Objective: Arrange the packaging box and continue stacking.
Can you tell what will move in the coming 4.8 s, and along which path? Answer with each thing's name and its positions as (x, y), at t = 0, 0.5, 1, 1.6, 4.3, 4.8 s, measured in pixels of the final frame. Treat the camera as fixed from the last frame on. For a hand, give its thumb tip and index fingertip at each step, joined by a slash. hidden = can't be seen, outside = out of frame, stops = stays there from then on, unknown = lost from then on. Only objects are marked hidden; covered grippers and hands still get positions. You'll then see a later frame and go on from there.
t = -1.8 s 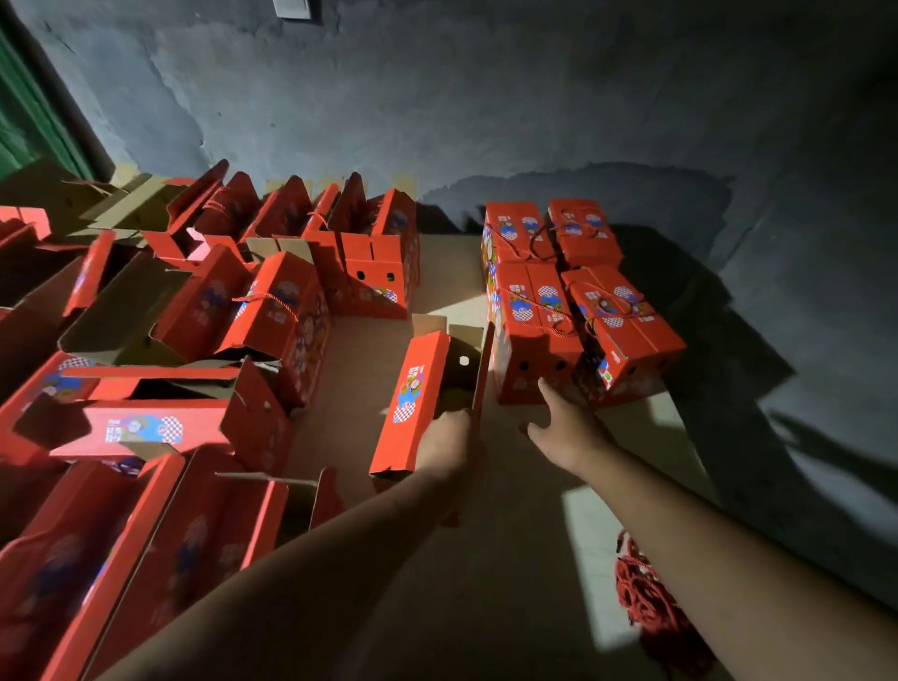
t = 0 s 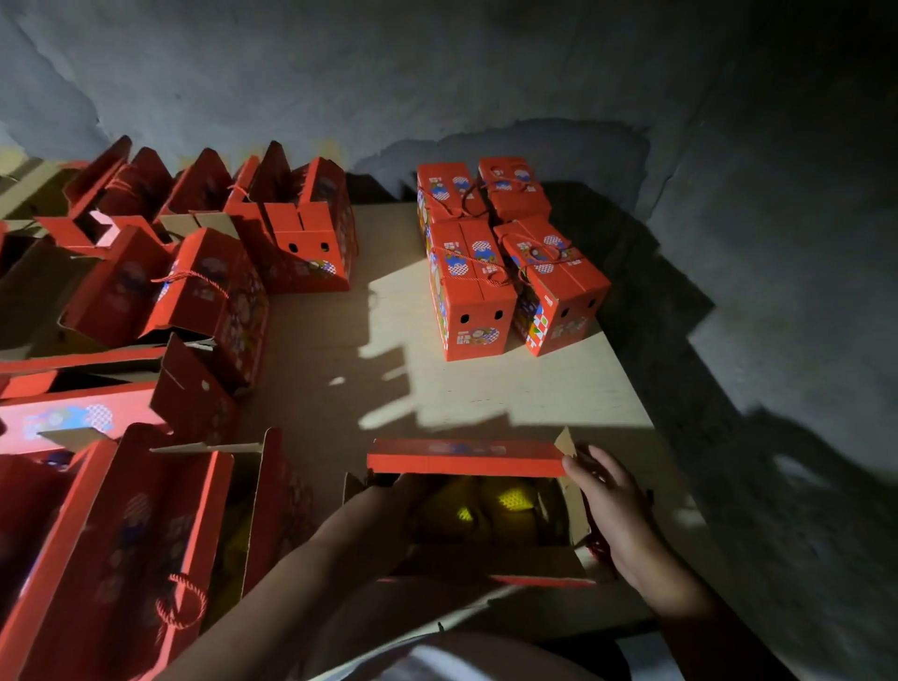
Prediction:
right hand: (563, 458)/(579, 442) (586, 441)/(573, 446) (556, 465)/(546, 455) (538, 488)/(532, 467) unknown

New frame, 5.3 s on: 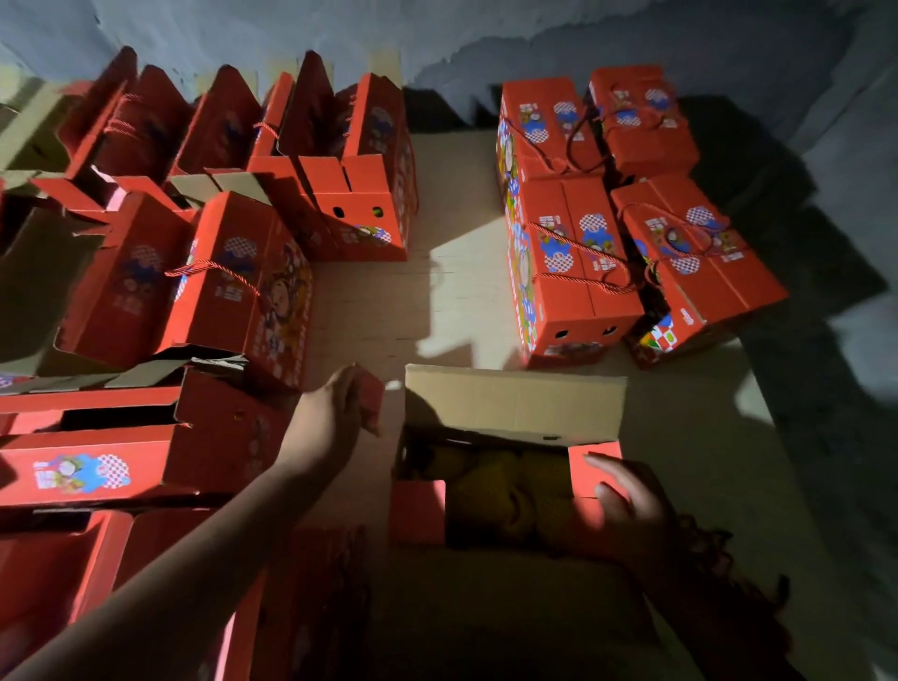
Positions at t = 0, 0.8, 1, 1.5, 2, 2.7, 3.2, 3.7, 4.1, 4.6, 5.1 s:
red fruit gift box: hidden (504, 501) (503, 498) (506, 501) (502, 499) (509, 506) (512, 505) (528, 534) (541, 561) (542, 572) (548, 577)
small red cardboard flap piece: hidden (380, 431) (386, 438) (397, 446) (413, 449) (411, 444) (429, 455) (442, 492) (451, 510) stops

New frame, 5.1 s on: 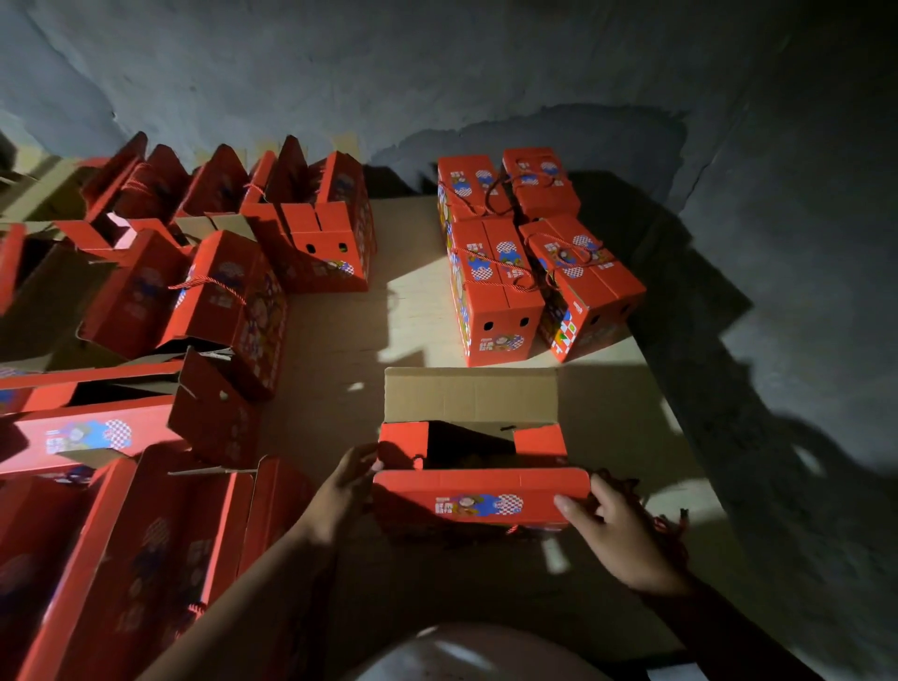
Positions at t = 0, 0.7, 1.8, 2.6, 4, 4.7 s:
left hand: (379, 465)/(385, 449) (408, 535)/(398, 467) (403, 482)/(399, 468) (383, 470)/(376, 451) (392, 460)/(394, 456) (390, 448)/(398, 425)
right hand: (556, 503)/(554, 483) (528, 528)/(544, 458) (527, 522)/(542, 455) (551, 441)/(550, 426) (496, 471)/(493, 418) (520, 451)/(509, 422)

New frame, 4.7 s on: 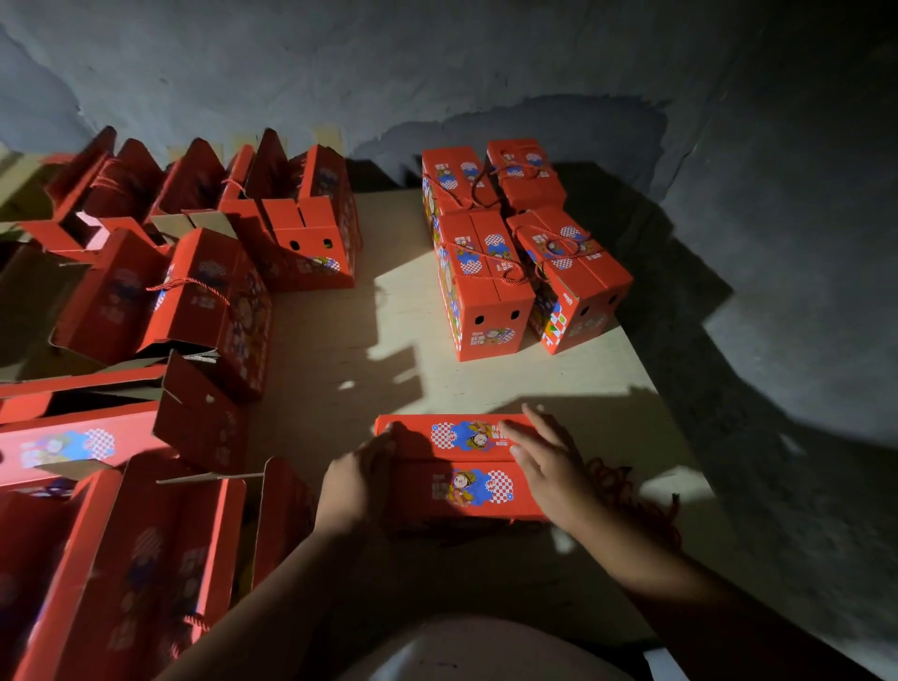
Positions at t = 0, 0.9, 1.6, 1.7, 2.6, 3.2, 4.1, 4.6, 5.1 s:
red fruit gift box: (460, 469) (466, 466) (467, 459) (478, 451) (571, 390) (538, 399) (529, 393) stops
left hand: (386, 447)/(393, 423) (395, 434)/(404, 436) (398, 434)/(404, 435) (409, 426)/(412, 420) (515, 367)/(512, 363) (464, 381)/(469, 373) (467, 394)/(466, 371) (459, 413)/(462, 378) (461, 413)/(460, 374)
right hand: (516, 444)/(505, 416) (545, 439)/(543, 433) (542, 431)/(541, 435) (550, 422)/(553, 423) (636, 364)/(627, 370) (612, 472)/(589, 470) (580, 422)/(562, 403) (527, 351)/(550, 347) (516, 349)/(501, 334)

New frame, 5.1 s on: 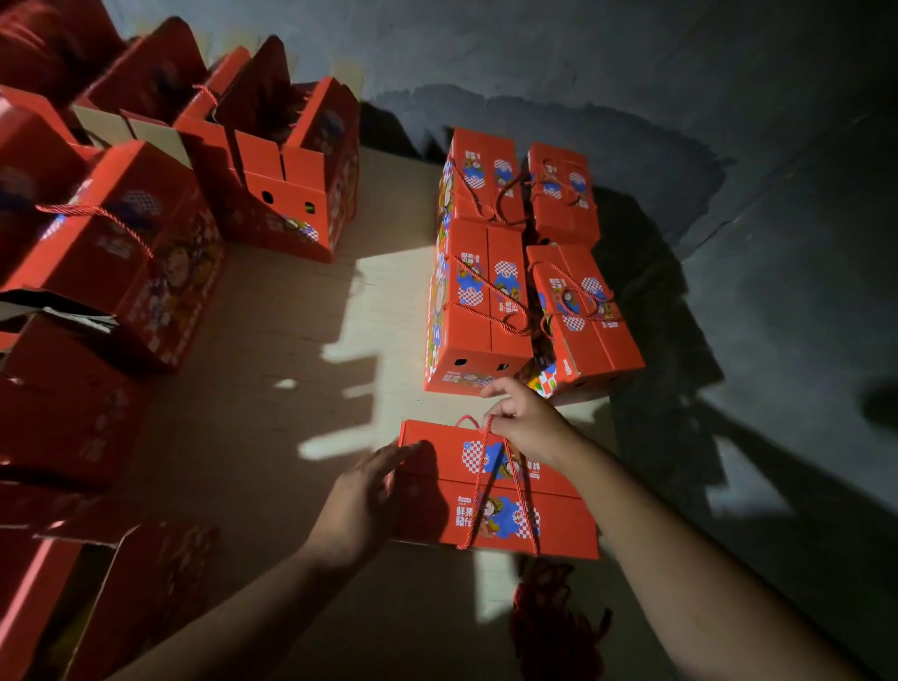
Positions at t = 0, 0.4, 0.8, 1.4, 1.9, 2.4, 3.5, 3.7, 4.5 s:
red fruit gift box: (491, 491) (495, 494) (492, 503) (500, 508) (505, 514) (626, 526) (688, 501) (682, 495) (655, 511)
left hand: (404, 490)/(417, 443) (408, 490)/(418, 445) (408, 491)/(418, 450) (403, 487)/(416, 441) (405, 478)/(414, 437) (508, 454)/(527, 421) (638, 408)/(637, 409) (618, 408)/(628, 394) (483, 448)/(496, 429)
right hand: (492, 423)/(480, 400) (497, 450)/(499, 426) (494, 414)/(522, 442) (515, 485)/(484, 443) (526, 441)/(498, 413) (641, 445)/(628, 416) (707, 444)/(705, 419) (699, 438)/(699, 415) (628, 519)/(625, 490)

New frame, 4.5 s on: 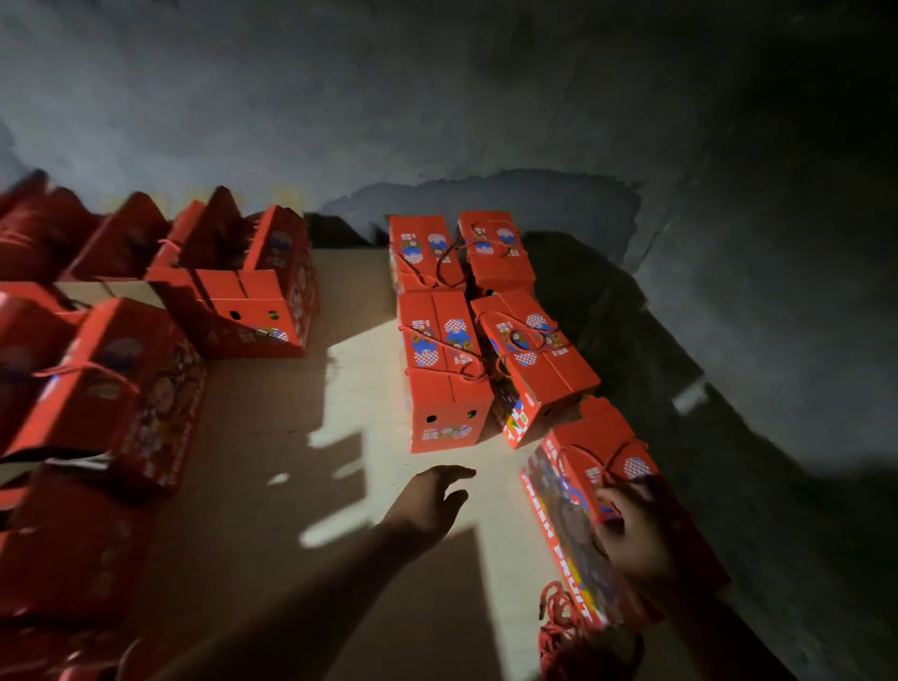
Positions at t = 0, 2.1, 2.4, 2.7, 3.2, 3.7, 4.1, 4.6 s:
red fruit gift box: (617, 513) (614, 530) stops
left hand: (461, 493)/(471, 472) outside outside (298, 627)/(326, 550) (204, 659)/(232, 632) outside/(255, 640) outside/(252, 660) outside
right hand: (610, 529)/(602, 501) outside (483, 678)/(479, 650) outside/(482, 638) outside/(459, 616) outside/(461, 621) outside/(464, 634) outside

